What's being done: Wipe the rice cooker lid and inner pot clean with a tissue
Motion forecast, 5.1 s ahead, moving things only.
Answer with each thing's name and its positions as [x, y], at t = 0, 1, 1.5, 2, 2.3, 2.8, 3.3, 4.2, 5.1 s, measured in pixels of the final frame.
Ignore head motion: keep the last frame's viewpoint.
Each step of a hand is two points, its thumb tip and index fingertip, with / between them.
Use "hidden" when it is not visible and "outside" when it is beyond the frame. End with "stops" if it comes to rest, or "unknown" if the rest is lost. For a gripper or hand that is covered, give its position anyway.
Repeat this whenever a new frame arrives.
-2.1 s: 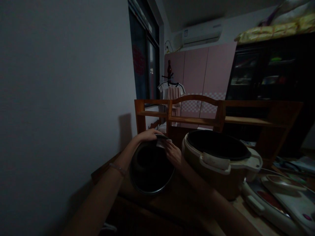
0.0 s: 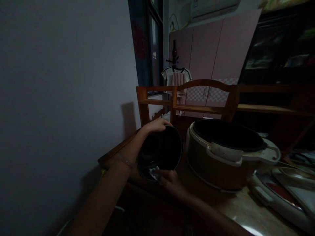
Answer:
dark metal inner pot: [159, 153] [158, 153] [158, 153] [157, 153] [157, 153] [156, 153] [156, 153] hidden [147, 154]
white tissue: [154, 173] [154, 175] [165, 170] [170, 165] [169, 166] [164, 168] [154, 172] [149, 173] [142, 175]
right hand: [159, 176]/[153, 172] [162, 185]/[151, 175] [171, 179]/[163, 169] [173, 174]/[166, 162] [173, 174]/[165, 163] [166, 176]/[160, 167] [156, 181]/[151, 177] [153, 182]/[146, 173] [146, 188]/[139, 177]

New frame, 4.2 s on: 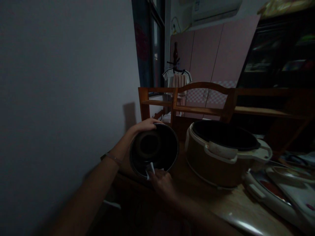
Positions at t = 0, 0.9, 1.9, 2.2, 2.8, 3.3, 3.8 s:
white tissue: [150, 170] [143, 172] [142, 166] [138, 168] [143, 169] [158, 170] [166, 160]
right hand: [154, 179]/[148, 170] [147, 184]/[141, 174] [144, 180]/[137, 169] [136, 181]/[132, 169] [141, 179]/[139, 181] [158, 183]/[155, 173] [166, 168]/[167, 165]

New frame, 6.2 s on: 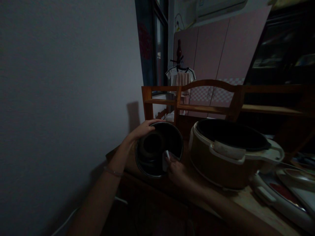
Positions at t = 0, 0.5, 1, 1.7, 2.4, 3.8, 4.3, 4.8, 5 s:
white tissue: [166, 159] [159, 138] [151, 137] [145, 146] [150, 140] hidden [144, 146] [154, 145] [155, 142]
right hand: [170, 170]/[166, 161] [157, 149]/[156, 135] [148, 149]/[145, 138] [149, 158]/[141, 149] [154, 149]/[149, 137] unknown

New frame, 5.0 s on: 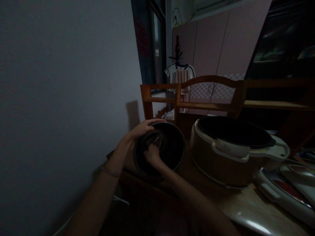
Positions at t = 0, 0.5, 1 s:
white tissue: [156, 142] [150, 139] [150, 145]
right hand: [146, 151]/[150, 142] [142, 157]/[146, 142] [149, 162]/[147, 147]

